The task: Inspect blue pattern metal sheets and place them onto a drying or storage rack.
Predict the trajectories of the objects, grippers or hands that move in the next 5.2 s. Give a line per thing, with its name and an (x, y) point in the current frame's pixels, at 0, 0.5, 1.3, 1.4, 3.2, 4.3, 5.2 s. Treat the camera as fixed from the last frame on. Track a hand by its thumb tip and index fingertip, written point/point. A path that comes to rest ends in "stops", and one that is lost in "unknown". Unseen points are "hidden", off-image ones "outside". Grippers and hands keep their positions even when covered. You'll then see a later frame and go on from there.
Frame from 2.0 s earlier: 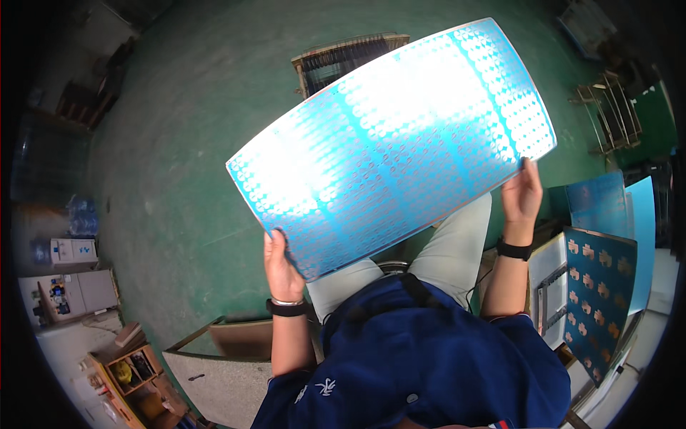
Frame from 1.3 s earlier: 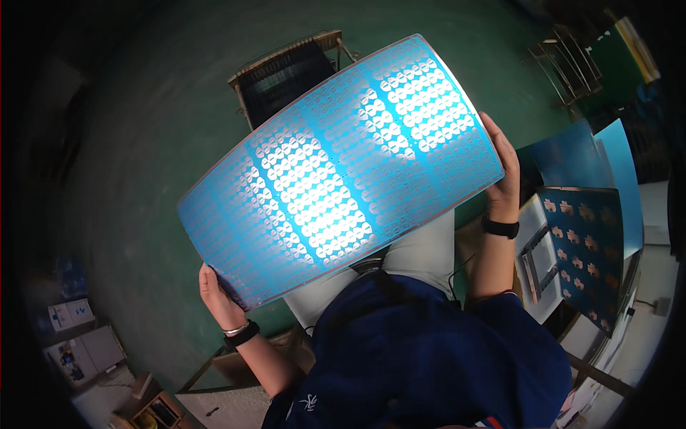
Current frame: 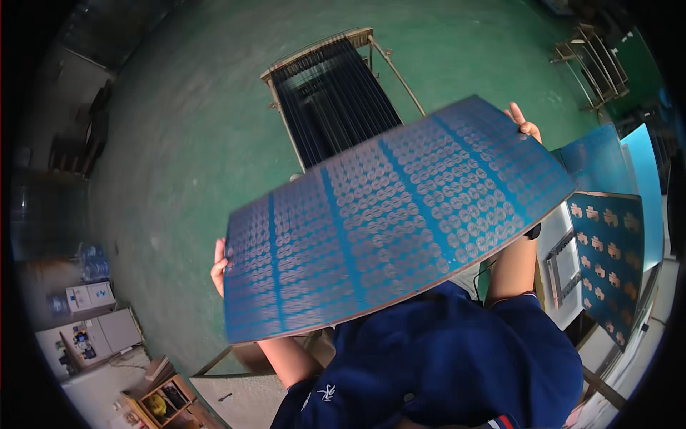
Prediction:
blue patterned metal sheet: (386, 220) (387, 193) (368, 106) (365, 108) hidden hidden hidden
blue patterned metal sheet: hidden hidden hidden hidden hidden (305, 152) (342, 116)
left hand: (222, 266)/(217, 248) (233, 263)/(230, 249) (322, 222)/(327, 215) (325, 221)/(332, 216) (317, 235)/(322, 230) (280, 234)/(276, 214) (299, 239)/(294, 217)
right hand: (525, 137)/(523, 128) (527, 136)/(509, 124) (396, 203)/(391, 197) (400, 195)/(396, 195) (337, 181)/(341, 176) (431, 148)/(407, 148) (419, 146)/(406, 126)

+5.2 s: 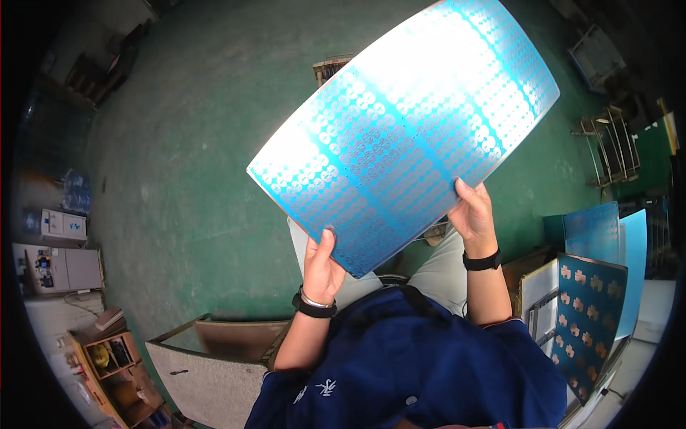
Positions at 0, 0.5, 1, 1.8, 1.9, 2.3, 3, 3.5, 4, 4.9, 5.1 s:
blue patterned metal sheet: (405, 129) (390, 159) (398, 170) (388, 174) (402, 228) (387, 212) (318, 166) (362, 165) (404, 133) (407, 177) (413, 177)
left hand: (326, 231)/(326, 208) (260, 233)/(270, 220) (235, 237)/(247, 234) (222, 245)/(227, 237) (227, 243)/(226, 233) (225, 234)/(218, 213) (306, 238)/(298, 209) (309, 243)/(307, 215) (286, 236)/(301, 207) (250, 233)/(257, 217) (242, 233)/(248, 220)
right hand: (463, 178)/(455, 157) (553, 173)/(545, 152) (542, 173)/(528, 156) (533, 181)/(532, 168) (540, 179)/(540, 172) (534, 180)/(525, 161) (450, 200)/(439, 179) (468, 188)/(443, 175) (458, 190)/(452, 162) (562, 195)/(555, 174) (561, 194)/(553, 173)

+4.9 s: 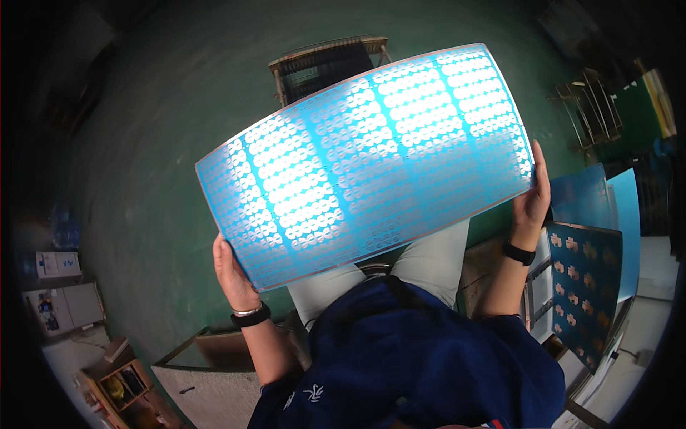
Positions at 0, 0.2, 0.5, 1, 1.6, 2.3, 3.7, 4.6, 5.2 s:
blue patterned metal sheet: (367, 166) (373, 165) (376, 169) (371, 173) (373, 195) (385, 203) (327, 119) (318, 129) hidden
left hand: (222, 244)/(227, 227) (216, 246)/(220, 231) (213, 246)/(218, 234) (206, 249)/(211, 238) (204, 254)/(202, 245) (229, 243)/(231, 224) (302, 233)/(306, 225) stops
right hand: (541, 164)/(531, 142) (540, 162)/(529, 141) (528, 161)/(517, 139) (517, 164)/(504, 145) (512, 170)/(512, 156) (525, 160)/(514, 139) (358, 157)/(353, 132) (337, 159)/(335, 142) (328, 174)/(327, 158)

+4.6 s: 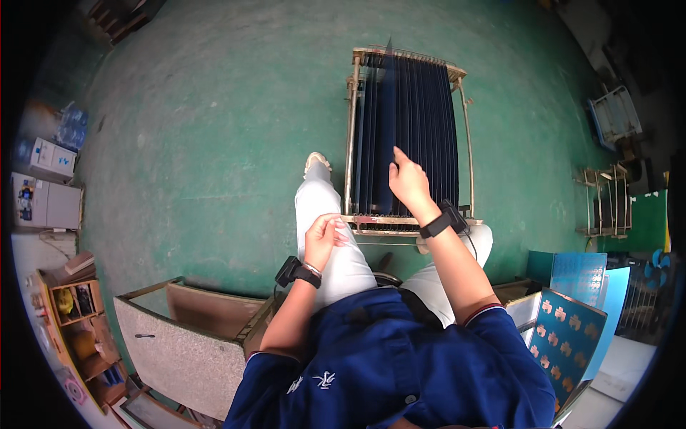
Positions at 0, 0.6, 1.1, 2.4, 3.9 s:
blue patterned metal sheet: hidden hidden (377, 126) (442, 191) (442, 226)
left hand: (332, 221)/(338, 216) (331, 222)/(338, 216) (329, 221)/(335, 216) (355, 217)/(357, 195) (252, 219)/(259, 208)
right hand: (394, 166)/(397, 149) (376, 175)/(381, 160) (378, 162)/(382, 161) (499, 234)/(486, 218) (547, 257)/(542, 238)

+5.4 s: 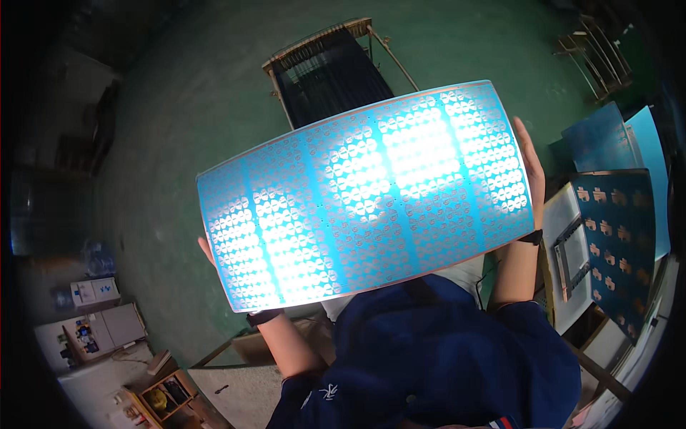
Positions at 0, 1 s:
blue patterned metal sheet: (367, 198) (345, 151)
left hand: (210, 244)/(226, 219) (296, 235)/(297, 206)
right hand: (531, 143)/(511, 125) (459, 152)/(433, 133)

